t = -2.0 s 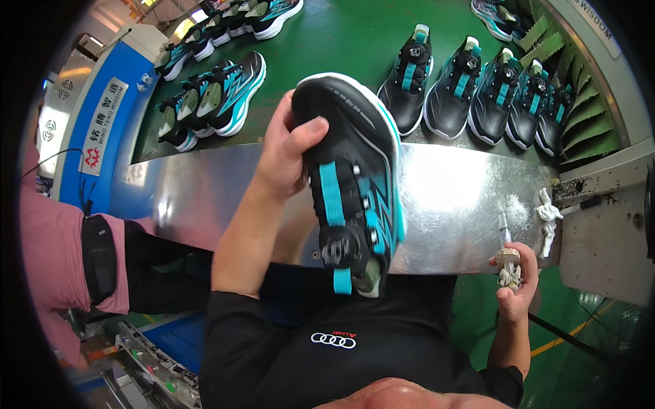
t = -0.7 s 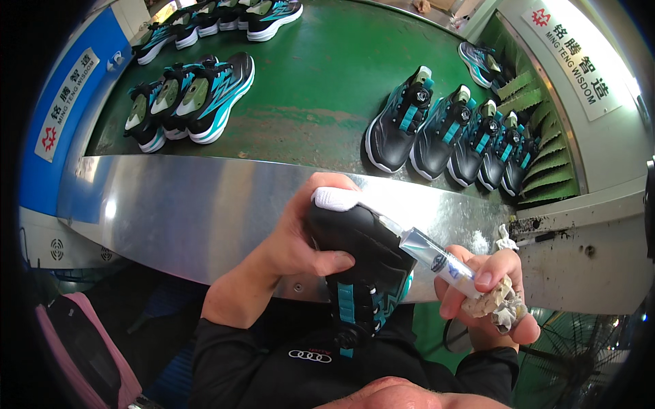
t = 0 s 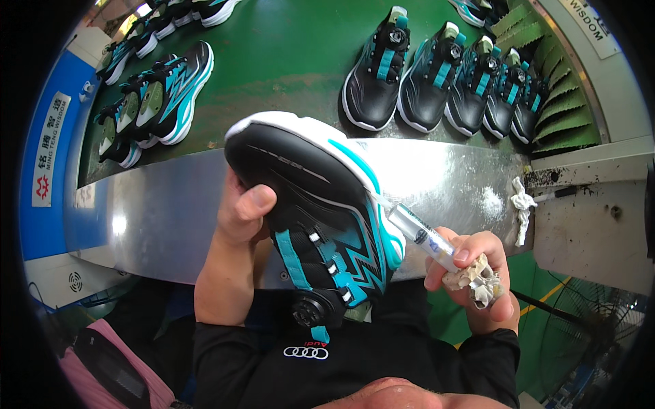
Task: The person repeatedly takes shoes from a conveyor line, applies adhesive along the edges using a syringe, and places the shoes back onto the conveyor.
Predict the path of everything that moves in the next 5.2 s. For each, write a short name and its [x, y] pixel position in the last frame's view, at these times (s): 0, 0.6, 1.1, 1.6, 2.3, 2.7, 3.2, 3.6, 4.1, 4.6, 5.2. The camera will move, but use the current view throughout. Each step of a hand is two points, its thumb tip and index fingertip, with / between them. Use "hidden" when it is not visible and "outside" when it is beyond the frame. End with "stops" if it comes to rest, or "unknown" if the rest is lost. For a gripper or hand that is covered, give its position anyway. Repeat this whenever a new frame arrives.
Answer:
black and teal sneaker: [317, 215] [335, 202] [320, 215] [273, 230] [310, 255] [322, 249] [361, 261] [399, 258] [410, 244] [404, 233] [329, 247]
glue syringe wrapped with cloth: [430, 241] [423, 275] [423, 280] [411, 264] [400, 276] [401, 307] [451, 347] [479, 338] [466, 331] [453, 325] [451, 229]
left hand: [270, 191]/[286, 123] [235, 140]/[285, 122] [229, 130]/[258, 120] [180, 206]/[196, 195] [266, 336]/[265, 290] [306, 345]/[317, 293] [362, 325]/[387, 304] [407, 293]/[420, 281] [424, 276]/[438, 264] [424, 265]/[441, 252] [279, 315]/[285, 268]
right hand: [509, 333]/[456, 258] [483, 342]/[439, 291] [471, 339]/[437, 295] [442, 327]/[419, 279] [422, 350]/[404, 292] [422, 373]/[407, 321] outside/[460, 370] outside/[479, 362] [442, 382]/[458, 355] [430, 363]/[444, 350] [422, 268]/[445, 235]

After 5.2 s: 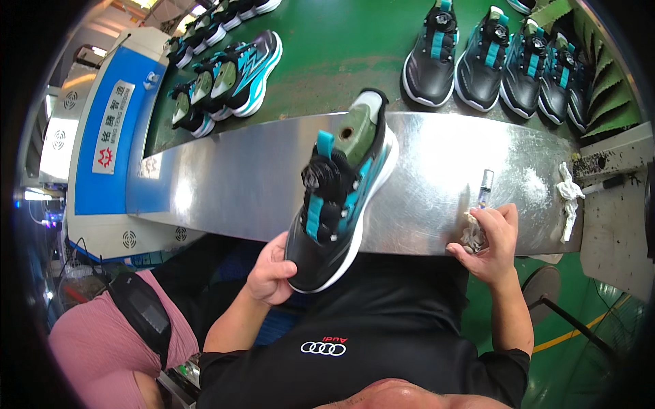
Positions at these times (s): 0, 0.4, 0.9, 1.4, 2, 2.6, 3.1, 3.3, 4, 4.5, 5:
black and teal sneaker: [338, 194] [380, 47] stops
black and teal sneaker: [247, 77] [247, 77] [247, 77] [251, 81] [305, 165] [355, 153] [345, 190] [344, 198] [334, 196] [332, 171] [341, 165]
glue syringe wrapped with cloth: [481, 204] [473, 200] [478, 203] [475, 200] [510, 218] [530, 224] [463, 196] [419, 194] [410, 184] [435, 190] [434, 223]
left hand: [296, 264]/[313, 227] [354, 78]/[358, 78] [239, 110]/[236, 106] [239, 102]/[224, 84] [247, 142]/[248, 125] [325, 97]/[323, 64] [323, 182]/[322, 110] [330, 201]/[323, 121] [319, 194]/[318, 117] [294, 152]/[314, 98] [275, 117]/[319, 99]
right hand: [450, 245]/[473, 210] [446, 241]/[465, 207] [448, 243]/[470, 208] [446, 241]/[467, 208] [479, 253]/[505, 221] [517, 274]/[532, 226] [604, 322]/[502, 208] [595, 340]/[456, 207] [548, 335]/[447, 203] [520, 315]/[456, 209] [491, 315]/[448, 238]

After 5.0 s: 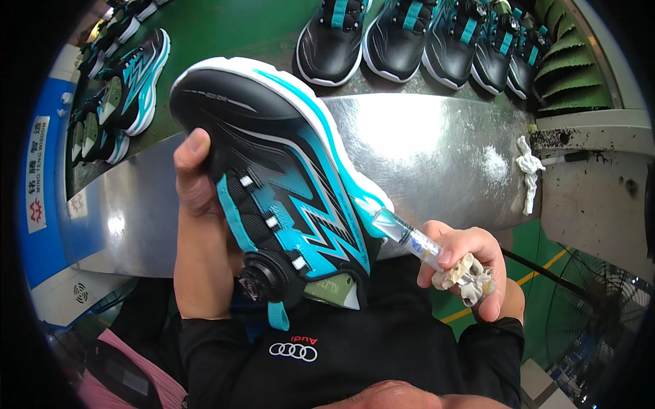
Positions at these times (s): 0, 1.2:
black and teal sneaker: [287, 184] [243, 209]
glue syringe wrapped with cloth: [418, 243] [402, 247]
left hand: [188, 133]/[243, 94] [148, 192]/[166, 177]
right hand: [493, 330]/[438, 261] [433, 323]/[417, 270]

